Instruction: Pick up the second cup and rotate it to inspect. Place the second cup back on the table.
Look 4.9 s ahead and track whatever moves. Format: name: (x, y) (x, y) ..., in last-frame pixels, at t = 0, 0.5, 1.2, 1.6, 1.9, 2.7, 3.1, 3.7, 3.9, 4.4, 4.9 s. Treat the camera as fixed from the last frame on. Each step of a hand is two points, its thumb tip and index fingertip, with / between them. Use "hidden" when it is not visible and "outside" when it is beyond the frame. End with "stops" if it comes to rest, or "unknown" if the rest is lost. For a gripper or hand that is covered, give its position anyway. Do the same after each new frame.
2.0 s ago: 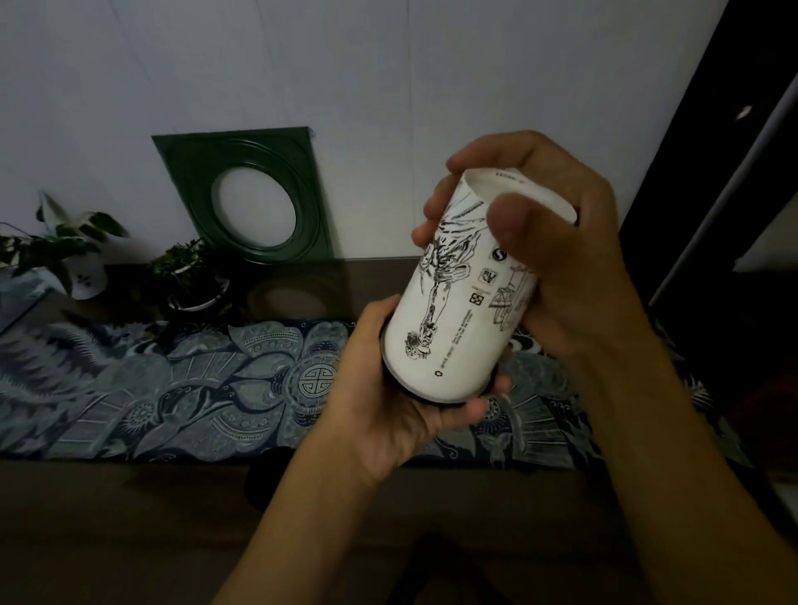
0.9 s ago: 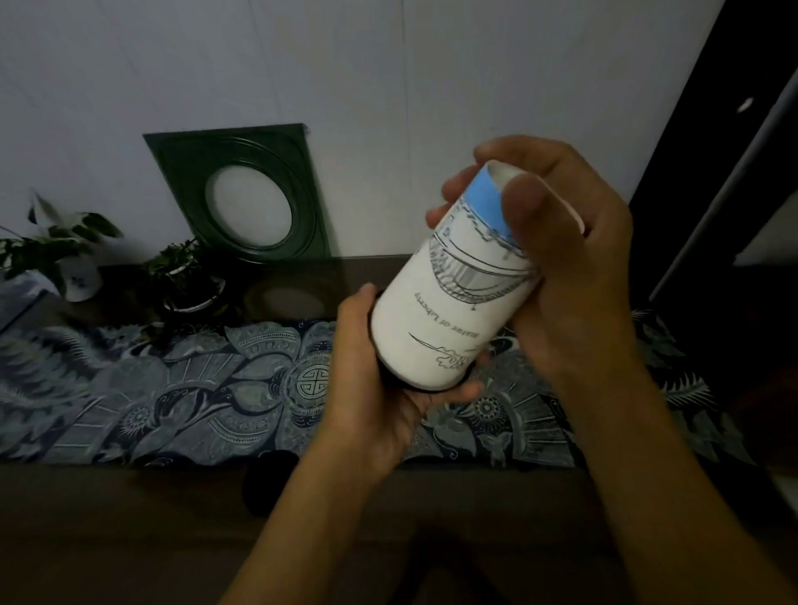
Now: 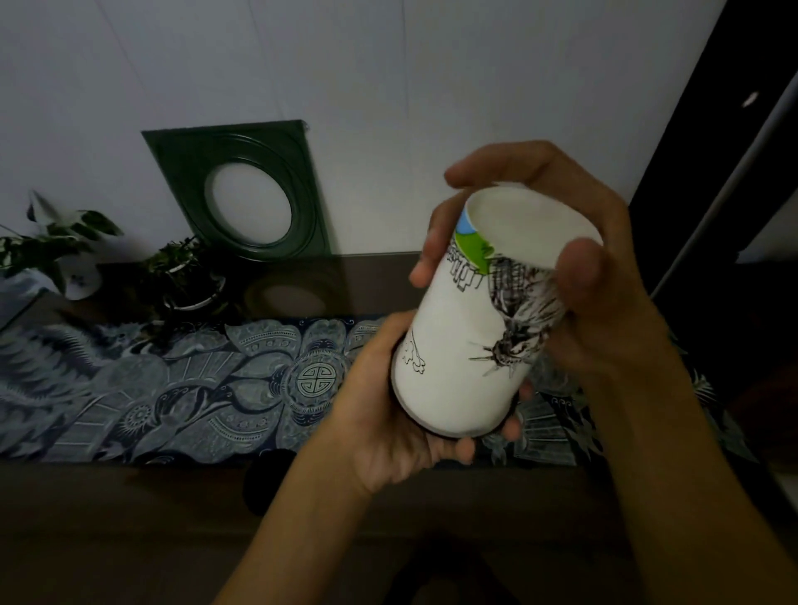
white printed paper cup with black lid: (489, 312) (482, 300) (485, 316) (485, 336) (479, 321) (490, 359) (480, 351) (442, 390) (436, 411) (426, 445) (418, 482)
left hand: (444, 301)/(521, 333) (399, 298)/(463, 299) (405, 307)/(470, 317) (409, 310)/(474, 326) (389, 311)/(449, 313) (407, 332)/(465, 350) (400, 345)/(418, 321) (413, 376)/(408, 368) (415, 393)/(413, 385) (395, 440)/(404, 430) (390, 480)/(399, 476)
right hand: (532, 211)/(459, 174) (544, 220)/(513, 189) (544, 247)/(501, 207) (557, 254)/(512, 225) (535, 244)/(509, 212) (548, 313)/(504, 262) (550, 284)/(525, 277) (424, 428)/(452, 353) (428, 434)/(455, 371) (450, 440)/(438, 426) (442, 477)/(434, 465)

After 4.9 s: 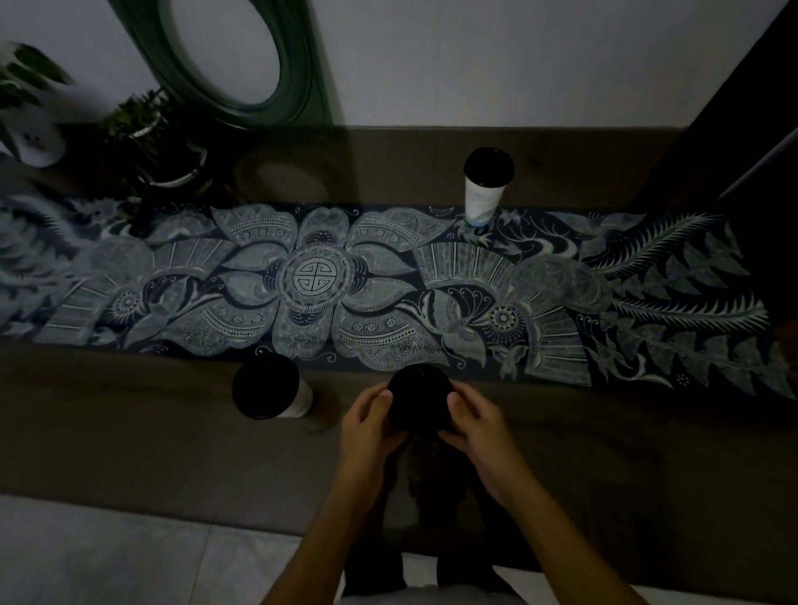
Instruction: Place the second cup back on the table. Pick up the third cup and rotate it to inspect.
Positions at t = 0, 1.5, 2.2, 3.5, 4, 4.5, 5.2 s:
white printed paper cup with black lid: (485, 187) (485, 187) (485, 187) (530, 174) (686, 272) (778, 310) (742, 359)
left hand: (389, 394)/(400, 390) (471, 86)/outside (512, 160)/(492, 114) (463, 124)/(501, 122) (553, 172)/(620, 170) (589, 176)/(687, 168) (579, 210)/(675, 215)
right hand: (446, 396)/(439, 382) (582, 102)/outside (508, 198)/(550, 161) (533, 233)/(549, 165) (664, 362)/(688, 197) (733, 401)/(767, 229) (705, 445)/(749, 279)

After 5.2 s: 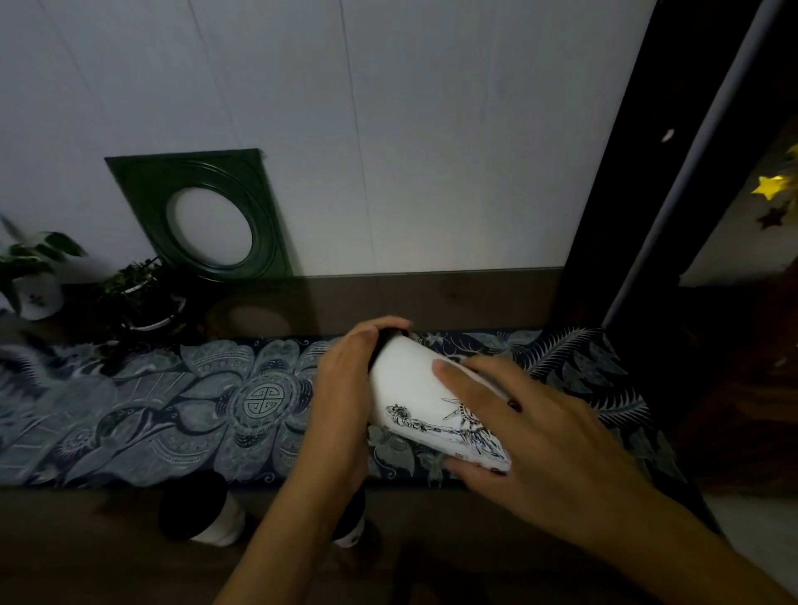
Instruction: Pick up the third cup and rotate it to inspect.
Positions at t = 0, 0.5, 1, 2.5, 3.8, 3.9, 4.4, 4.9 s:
white printed paper cup with black lid: (439, 404) (442, 397) (450, 407) (455, 398) (462, 397) (468, 400) (469, 393) (463, 391)
left hand: (371, 329)/(415, 329) (369, 332)/(410, 327) (373, 336)/(417, 331) (398, 327)/(436, 325) (389, 323)/(434, 316) (387, 323)/(434, 313) (395, 324)/(436, 320) (386, 321)/(429, 316)
right hand: (453, 471)/(442, 359) (454, 449)/(443, 354) (464, 420)/(455, 358) (465, 467)/(468, 357) (464, 437)/(465, 349) (484, 409)/(463, 372) (471, 447)/(474, 351) (475, 457)/(468, 347)

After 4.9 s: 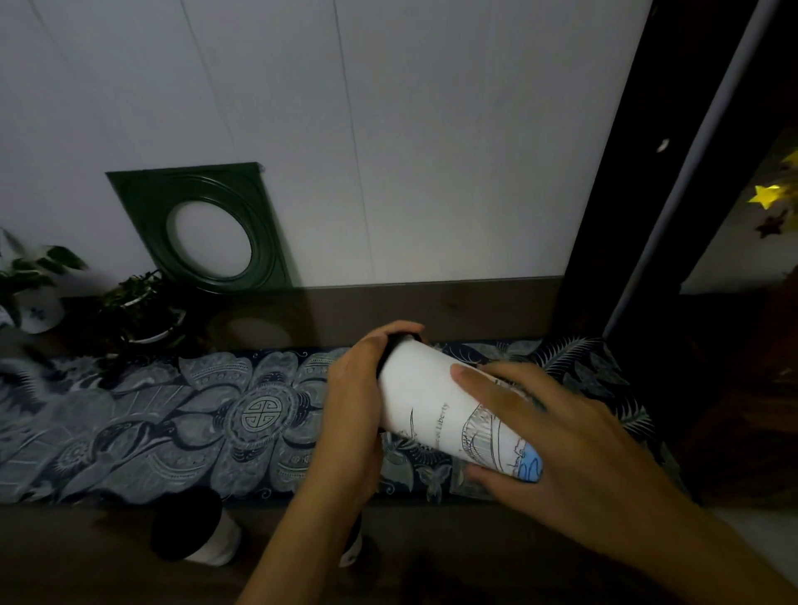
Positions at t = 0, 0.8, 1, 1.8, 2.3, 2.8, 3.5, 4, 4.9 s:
white printed paper cup with black lid: (456, 409) (469, 408) (464, 396) (523, 390) (495, 368) (483, 392) (495, 407) (498, 409) (479, 422)
left hand: (379, 338)/(422, 332) (383, 329)/(429, 322) (374, 327)/(424, 324) (471, 371)/(547, 406) (440, 358)/(489, 359) (415, 368)/(462, 376) (425, 384)/(477, 372) (405, 377)/(452, 377) (422, 400)/(450, 375)
right hand: (467, 478)/(459, 365) (486, 431)/(476, 368) (470, 466)/(467, 353) (523, 370)/(488, 270) (511, 316)/(503, 232) (502, 337)/(520, 278) (562, 366)/(524, 287) (603, 348)/(564, 306) (525, 437)/(520, 374)

